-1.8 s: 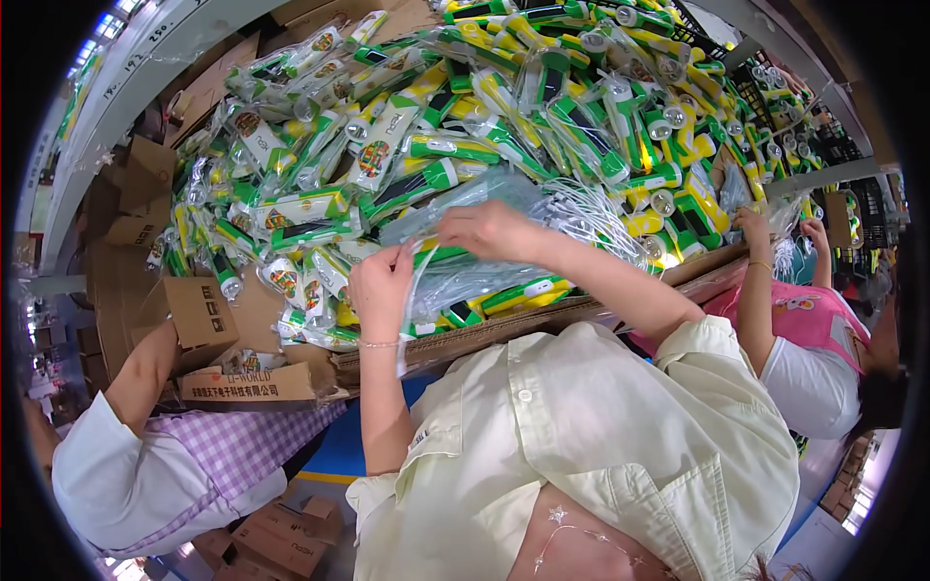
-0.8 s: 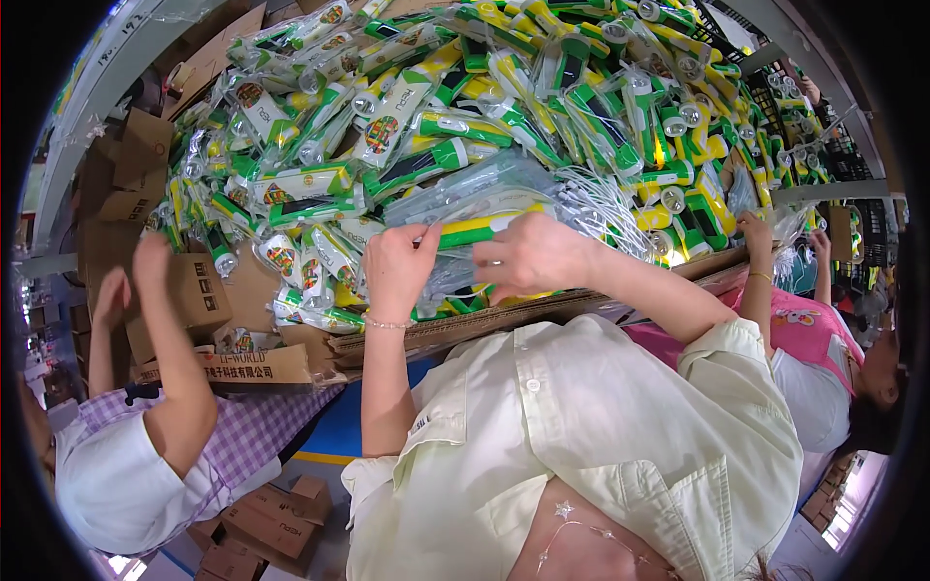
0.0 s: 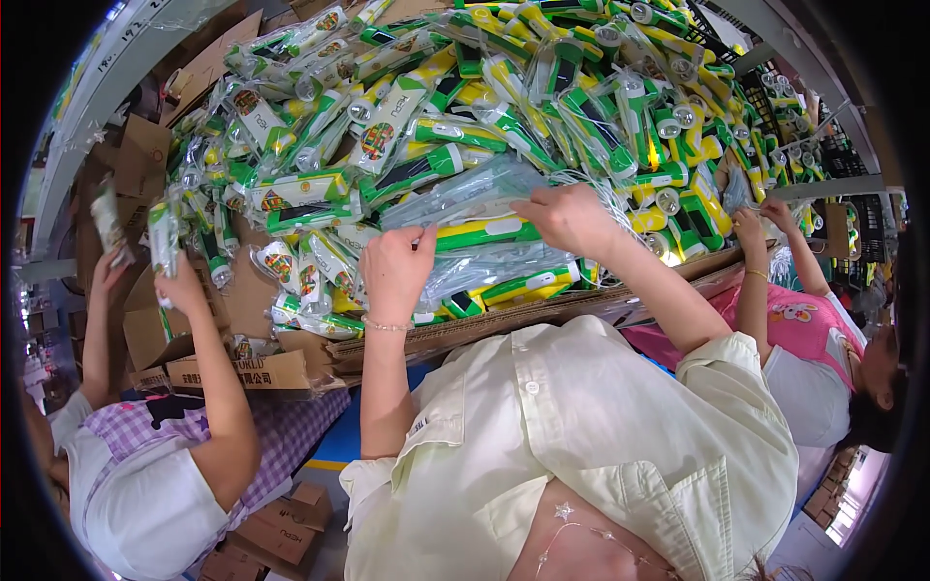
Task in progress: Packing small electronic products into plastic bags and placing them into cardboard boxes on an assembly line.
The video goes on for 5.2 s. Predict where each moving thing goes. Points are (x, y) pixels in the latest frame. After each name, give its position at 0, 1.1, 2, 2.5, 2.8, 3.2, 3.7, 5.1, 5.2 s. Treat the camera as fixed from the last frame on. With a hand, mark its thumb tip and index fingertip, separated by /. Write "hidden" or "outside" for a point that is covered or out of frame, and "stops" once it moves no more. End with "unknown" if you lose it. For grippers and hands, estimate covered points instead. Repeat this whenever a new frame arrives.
green and yellow flashlight: (484, 231) (351, 215) hidden hidden hidden hidden hidden hidden hidden
clear printed plastic bag: (484, 228) (358, 212) hidden hidden hidden hidden hidden hidden hidden
clear printed plastic bag: hidden (463, 230) (462, 234) (460, 266) (450, 260) (447, 242) (426, 205) (408, 235) (382, 256)
bagged green and yellow flashlight: hidden hidden hidden hidden hidden hidden (439, 178) (405, 185) (380, 162)
left hand: (436, 226)/(419, 245) (259, 236)/(266, 239) (453, 219)/(449, 204) (423, 256)/(416, 251) (412, 252)/(405, 248) (371, 263)/(363, 260) (363, 202)/(360, 193) (360, 224)/(361, 214) (337, 240)/(338, 230)
right hand: (534, 217)/(516, 208) (461, 181)/(462, 167) (462, 210)/(461, 206) (511, 242)/(489, 242) (494, 242)/(474, 235) (445, 107)/(460, 91) (420, 173)/(411, 118) (432, 190)/(418, 158) (406, 172)/(394, 140)

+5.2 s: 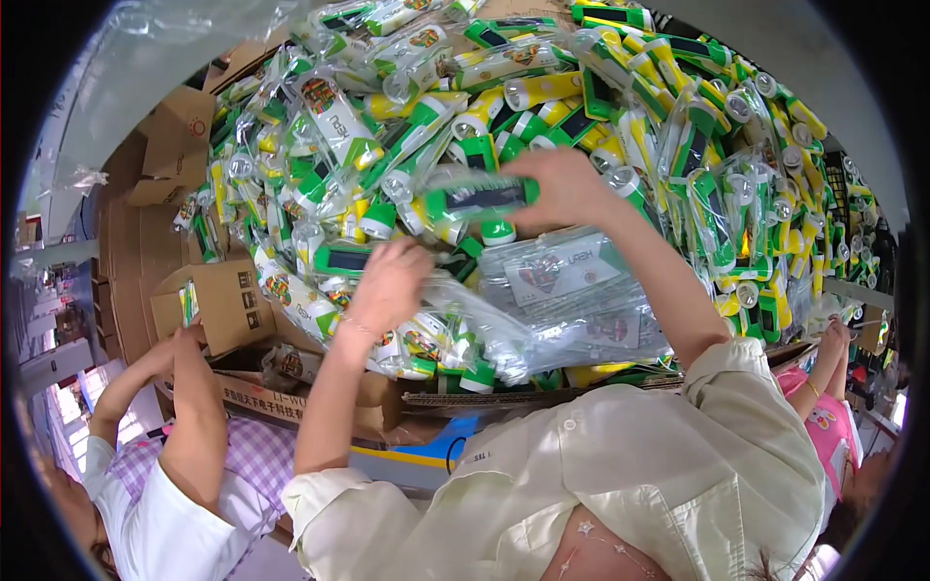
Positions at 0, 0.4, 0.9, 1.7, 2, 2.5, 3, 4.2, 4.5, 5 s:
clear printed plastic bag: (472, 309) (398, 282) (432, 314) (535, 316) (544, 326) (552, 318) (566, 299) (559, 322) (574, 289) (564, 293)
bagged green and yellow flashlight: (481, 198) (267, 184) hidden hidden hidden hidden hidden hidden hidden hidden
green and yellow flashlight: (480, 155) (481, 163) (482, 170) (566, 367) (578, 356) (557, 361) (566, 299) (576, 293) (579, 291) (567, 291)
white cable: hidden hidden hidden hidden hidden hidden hidden (561, 349) (569, 268) (545, 289)
left hand: (419, 278)/(421, 266) (338, 303)/(336, 298) (361, 325)/(356, 319) (511, 301)/(524, 318) (531, 308)/(538, 333) (521, 280)/(508, 276) (530, 304)/(523, 292) (532, 284)/(515, 298) (540, 289)/(529, 282) (527, 306)/(533, 287)
right hand: (512, 221)/(502, 176) (298, 173)/(294, 136) (471, 213)/(499, 192) (539, 345)/(553, 335) (556, 328)/(574, 325) (568, 342)/(563, 329) (592, 305)/(584, 278) (584, 346)/(576, 345) (613, 274)/(611, 271) (576, 310)/(587, 300)

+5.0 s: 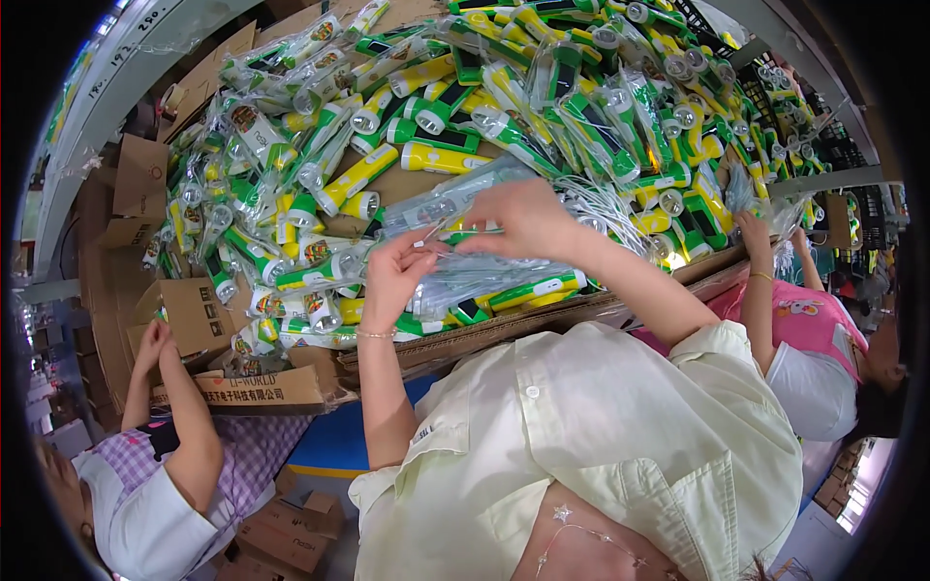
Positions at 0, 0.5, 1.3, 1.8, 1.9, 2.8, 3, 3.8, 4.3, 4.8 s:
clear printed plastic bag: (472, 238) (470, 238) (475, 233) (476, 230) (473, 238) (194, 247) (205, 265) (205, 265) hidden hidden
green and yellow flashlight: (468, 231) (467, 231) (468, 228) (490, 220) (487, 225) (197, 250) (205, 265) (205, 265) hidden hidden
white cable: (440, 228) (433, 242) (442, 242) (418, 238) hidden hidden hidden hidden hidden hidden
clear printed plastic bag: hidden hidden hidden hidden hidden (452, 224) (452, 224) (456, 214) (486, 219) (480, 269)
left hand: (431, 249)/(435, 233) (427, 252)/(436, 232) (432, 252)/(441, 232) (413, 244)/(410, 241) (412, 244)/(409, 243) (155, 301)/(155, 307) (165, 295)/(149, 309) (421, 176)/(420, 163) (471, 209)/(474, 203) (463, 268)/(455, 266)
right hand: (469, 236)/(482, 229) (475, 245)/(468, 216) (468, 214)/(466, 215) (428, 247)/(431, 231) (433, 241)/(437, 230) (448, 199)/(447, 193) (446, 203)/(445, 194) (449, 198)/(445, 193) (505, 223)/(502, 216) (506, 251)/(500, 249)

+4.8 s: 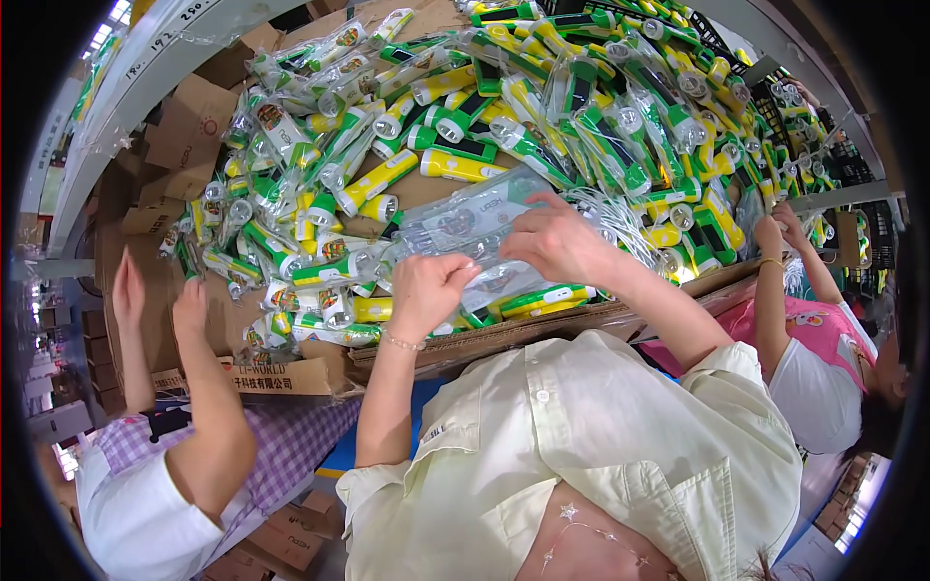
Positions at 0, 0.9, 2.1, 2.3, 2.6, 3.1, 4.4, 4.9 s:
clear printed plastic bag: (491, 273) (467, 264) (472, 242) (474, 257) (465, 247) (471, 250) (484, 249) (474, 253)
green and yellow flashlight: (378, 180) (378, 180) (446, 260) (439, 268) (441, 245) (478, 252) (485, 250) (476, 252)
white cable: hidden hidden hidden hidden hidden hidden (481, 236) (451, 242)
left hand: (474, 271)/(467, 269) (428, 252)/(424, 248) (387, 249)/(392, 265) (411, 246)/(416, 250) (403, 258)/(404, 264) (429, 249)/(427, 249) (435, 253)/(433, 250) (436, 273)/(437, 264)
right hand: (516, 256)/(511, 253) (516, 246)/(496, 243) (435, 250)/(427, 215) (460, 265)/(447, 234) (481, 250)/(478, 235) (521, 245)/(518, 232) (532, 234)/(529, 233) (489, 233)/(485, 226)

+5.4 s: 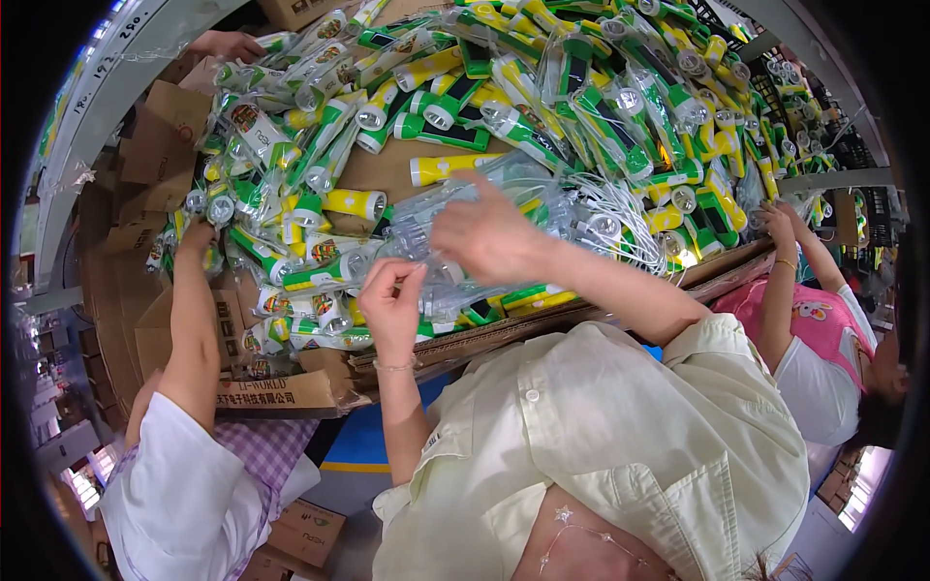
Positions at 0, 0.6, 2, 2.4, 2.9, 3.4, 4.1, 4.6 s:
clear printed plastic bag: (468, 261) (211, 201) hidden hidden hidden hidden hidden hidden
green and yellow flashlight: (472, 259) (220, 211) hidden hidden hidden hidden hidden hidden
clear printed plastic bag: hidden (464, 218) (488, 252) (466, 272) (443, 286) (458, 270) (469, 281) (470, 278)
green and yellow flashlight: (353, 203) (353, 203) (353, 203) (353, 203) (353, 203) (366, 195) (498, 260) (443, 265)
left hand: (414, 272)/(411, 271) (159, 273)/(162, 277) (476, 262)/(473, 261) (447, 273)/(438, 275) (372, 306)/(367, 309) (398, 287)/(393, 299) (422, 258)/(411, 279) (413, 258)/(411, 266)
right hand: (454, 249)/(451, 242) (494, 208)/(488, 196) (507, 252)/(506, 252) (514, 257)/(493, 262) (400, 185)/(409, 178) (398, 195)/(397, 182) (480, 259)/(452, 229) (487, 266)/(470, 242)

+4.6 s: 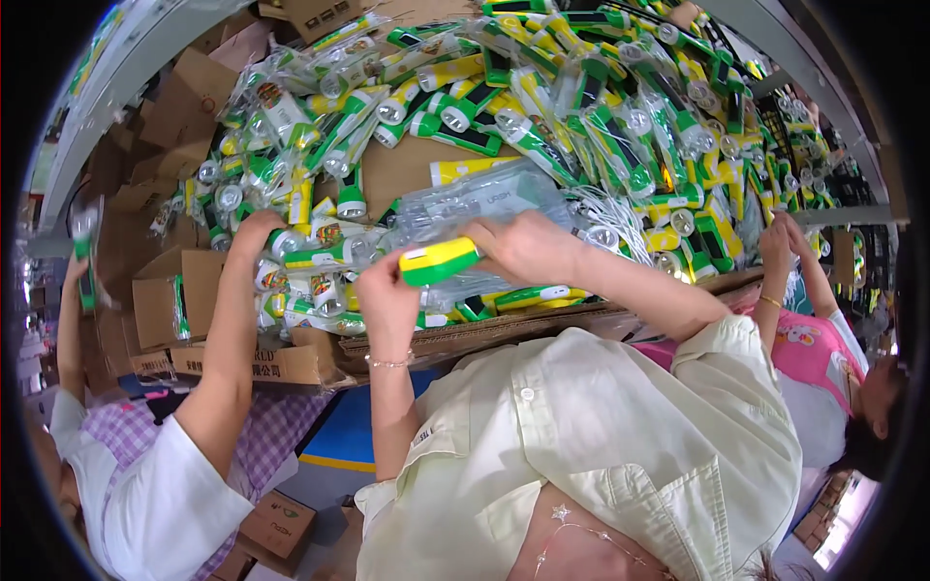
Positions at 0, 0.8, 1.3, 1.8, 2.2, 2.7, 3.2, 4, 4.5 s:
clear printed plastic bag: (465, 276) (477, 237) (476, 235) (470, 243) (467, 247) (479, 253) (477, 252) (481, 242) (474, 252)
green and yellow flashlight: (440, 260) (477, 239) (476, 238) (470, 244) (467, 244) (480, 250) (478, 251) (486, 242) (476, 254)
white cable: hidden (637, 252) (634, 268) (486, 219) (450, 235) (460, 241) (461, 240) (467, 231) (450, 247)
left hand: (412, 250)/(409, 258) (420, 253)/(413, 253) (421, 251)/(415, 251) (425, 254)/(418, 257) (430, 258)/(425, 258) (435, 259)/(430, 258) (435, 258)/(426, 258) (430, 251)/(427, 250) (438, 272)/(437, 257)
right hand: (483, 266)/(468, 240) (629, 248)/(635, 240) (641, 273)/(642, 267) (564, 216)/(560, 199) (495, 223)/(488, 221) (498, 235)/(492, 231) (500, 236)/(494, 228) (507, 212)/(503, 206) (497, 223)/(499, 218)

